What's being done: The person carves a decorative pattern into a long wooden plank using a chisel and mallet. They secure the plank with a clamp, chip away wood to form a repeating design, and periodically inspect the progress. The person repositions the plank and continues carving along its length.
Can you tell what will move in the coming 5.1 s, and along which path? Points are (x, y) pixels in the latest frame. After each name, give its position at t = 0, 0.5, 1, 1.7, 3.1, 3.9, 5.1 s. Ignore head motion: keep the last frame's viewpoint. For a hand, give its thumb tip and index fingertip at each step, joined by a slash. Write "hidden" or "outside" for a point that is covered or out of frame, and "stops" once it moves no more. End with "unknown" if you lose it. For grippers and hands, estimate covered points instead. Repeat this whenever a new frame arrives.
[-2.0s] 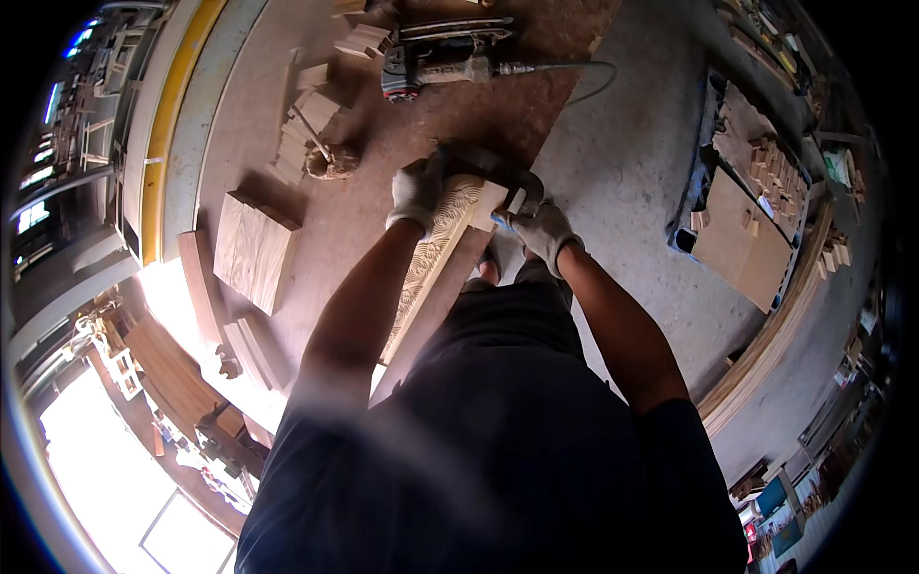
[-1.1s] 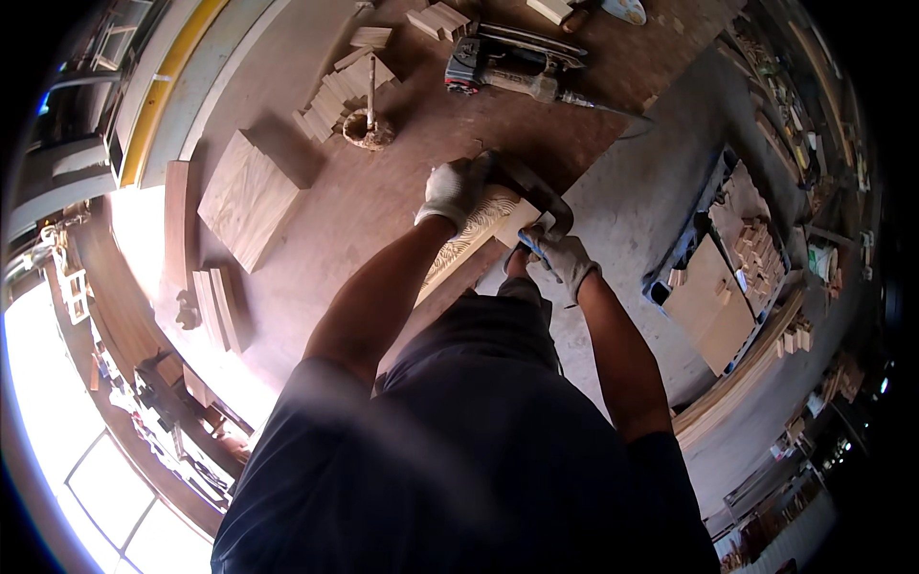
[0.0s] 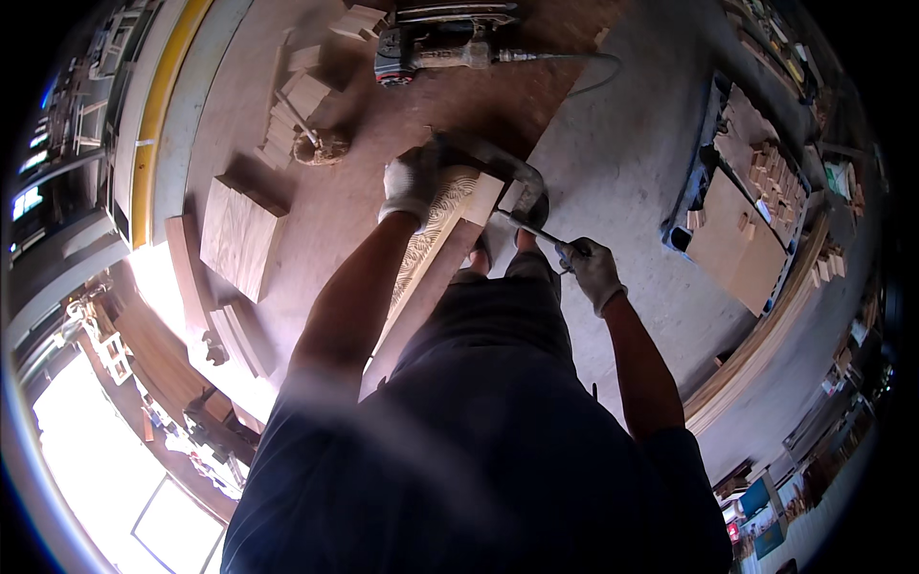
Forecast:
right hand: (562, 248)/(563, 254) (560, 234)/(568, 260) (561, 286)/(581, 246) (585, 253)/(589, 257) (598, 243)/(584, 259) (621, 244)/(585, 255) (615, 234)/(581, 262)

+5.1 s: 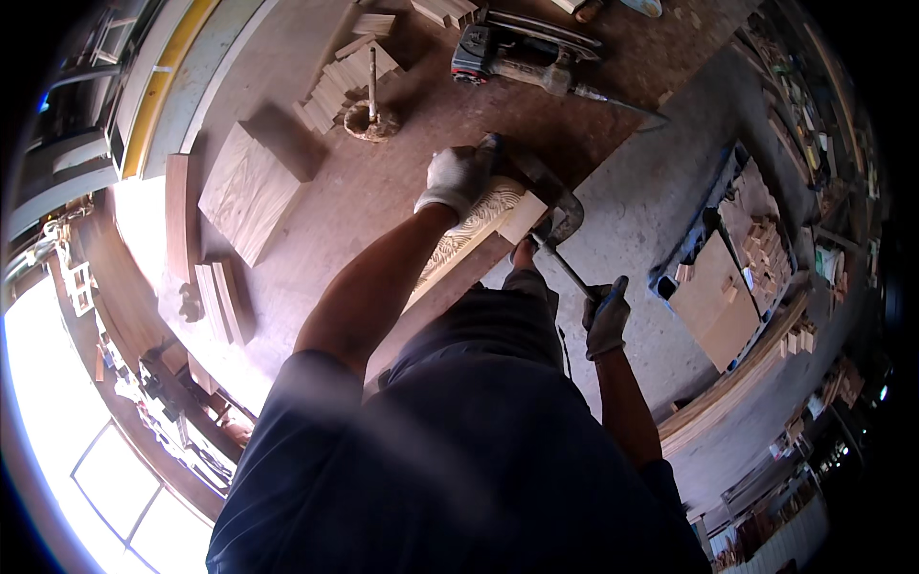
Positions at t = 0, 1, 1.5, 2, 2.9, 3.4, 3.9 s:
long carved wooden plank: (438, 267) (438, 267) (438, 267) (438, 267) (438, 267) (376, 288) (375, 286)
left hand: (494, 139)/(483, 164) (489, 142)/(478, 164) (481, 158)/(468, 166) (465, 158)/(462, 163) (430, 290)/(396, 244) (431, 295)/(394, 251) (427, 295)/(391, 250)
right hand: (626, 277)/(588, 295) (608, 259)/(582, 283) (602, 258)/(579, 275) (596, 265)/(578, 274) (606, 263)/(617, 259) (564, 236)/(584, 221) (573, 211)/(575, 210)

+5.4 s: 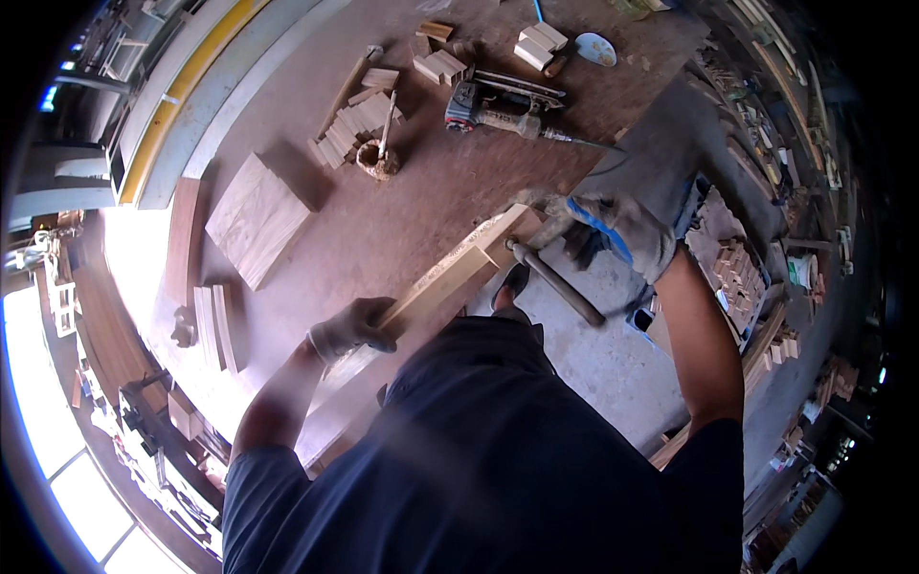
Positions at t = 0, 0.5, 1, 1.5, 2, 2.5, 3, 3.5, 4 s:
metal C-clamp: (553, 212) (535, 176) (535, 184) (536, 186) (533, 179) (535, 177) (546, 196) (523, 192) (523, 203)
long carved wooden plank: (408, 313) (419, 318) (421, 316) (417, 320) (415, 319) (418, 312) (402, 305) (392, 297) (394, 300)
small wooden block: (510, 238) (493, 210) (496, 215) (498, 216) (495, 213) (495, 211) (507, 230) stops
left hand: (396, 348)/(404, 317) (395, 304)/(421, 339) (396, 301)/(423, 326) (401, 299)/(427, 325) (399, 299)/(428, 326) (401, 306)/(426, 327) (420, 326)/(408, 305) (425, 310)/(389, 280) (435, 306)/(395, 273)
right hand: (576, 200)/(565, 225) (562, 214)/(566, 207) (550, 225)/(551, 227) (551, 227)/(550, 227) (548, 223)/(548, 222) (546, 218)/(546, 216) (593, 208)/(582, 207) (608, 247)/(597, 255) (583, 274)/(585, 275)

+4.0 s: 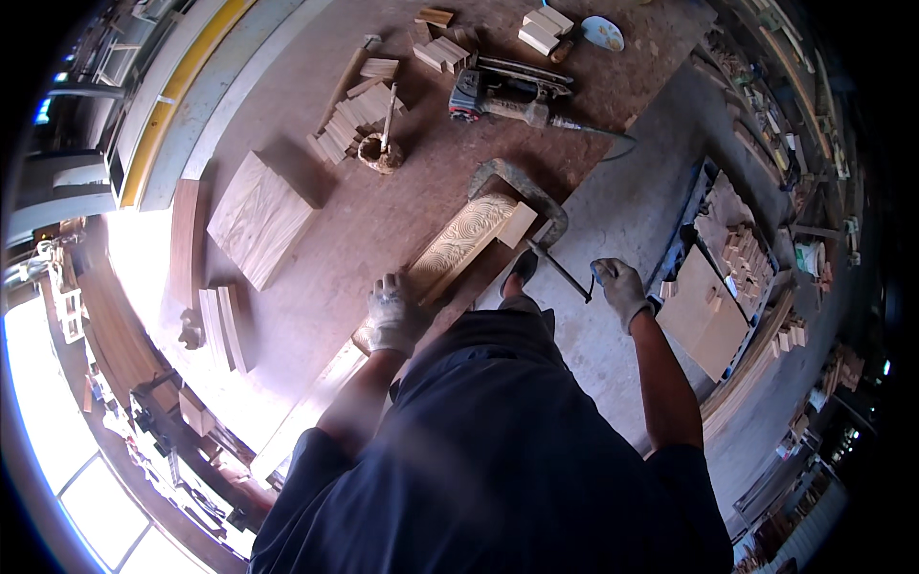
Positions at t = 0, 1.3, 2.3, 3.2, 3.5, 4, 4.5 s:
metal C-clamp: (531, 192) (525, 193) (536, 214) (524, 205) stops
long carved wooden plank: (402, 296) (432, 276) stops
left hand: (444, 299)/(403, 267) (437, 312)/(399, 281) (523, 216)/(491, 164) (487, 160)/(475, 156) (491, 168)/(471, 161) stops
right hand: (594, 265)/(596, 265) (567, 306)/(586, 278) (558, 294)/(575, 292) (557, 302)/(574, 295) (570, 292)/(579, 301) (581, 289)/(579, 300) (574, 296)/(571, 297)

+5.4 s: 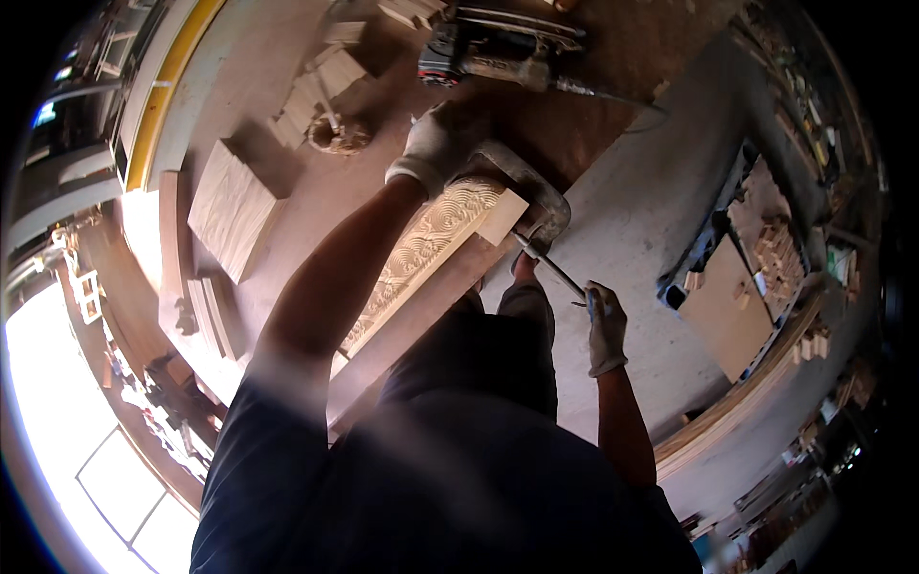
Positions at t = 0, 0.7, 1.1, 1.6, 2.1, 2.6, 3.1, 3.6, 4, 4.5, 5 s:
wooden-handled chisel: hidden outside outside outside outside (608, 16) (557, 186) (540, 236) (530, 180) (524, 191) (509, 198)
left hand: (489, 133)/(469, 114) (459, 268)/(423, 219) (457, 269)/(425, 219) (463, 263)/(432, 214) (468, 265)/(417, 223) (457, 274)/(424, 222) stops
right hand: (595, 290)/(589, 290) (571, 278)/(587, 256) (554, 276)/(568, 254) (550, 278)/(564, 257) (575, 43)/(579, 23) (605, 21)/(616, 15) (601, 191)/(593, 174) (547, 242)/(551, 225) (530, 192)/(529, 183) (524, 202)/(520, 191) (519, 209)/(512, 195)

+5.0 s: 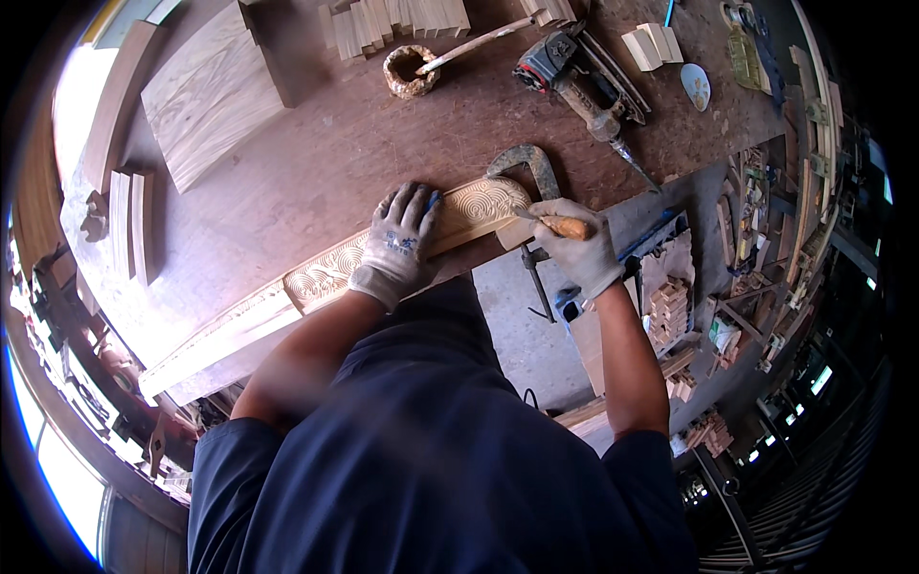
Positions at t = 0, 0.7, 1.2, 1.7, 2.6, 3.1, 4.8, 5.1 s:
wooden-handled chisel: (554, 222) (596, 214) (613, 209) (620, 220) (572, 205) (562, 209) (574, 254) (605, 217)
left hand: (449, 249)/(439, 195) (450, 251)/(440, 195) (448, 251)/(436, 194) (449, 252)/(437, 194) (444, 253)/(438, 196) (448, 254)/(440, 196) (492, 271)/(492, 257) (469, 267)/(460, 261)
right hand: (539, 225)/(537, 210) (580, 211)/(581, 195) (624, 211)/(616, 204) (607, 212)/(618, 200) (549, 201)/(556, 197) (542, 204)/(552, 201) (557, 241)/(547, 250) (591, 197)/(586, 210)

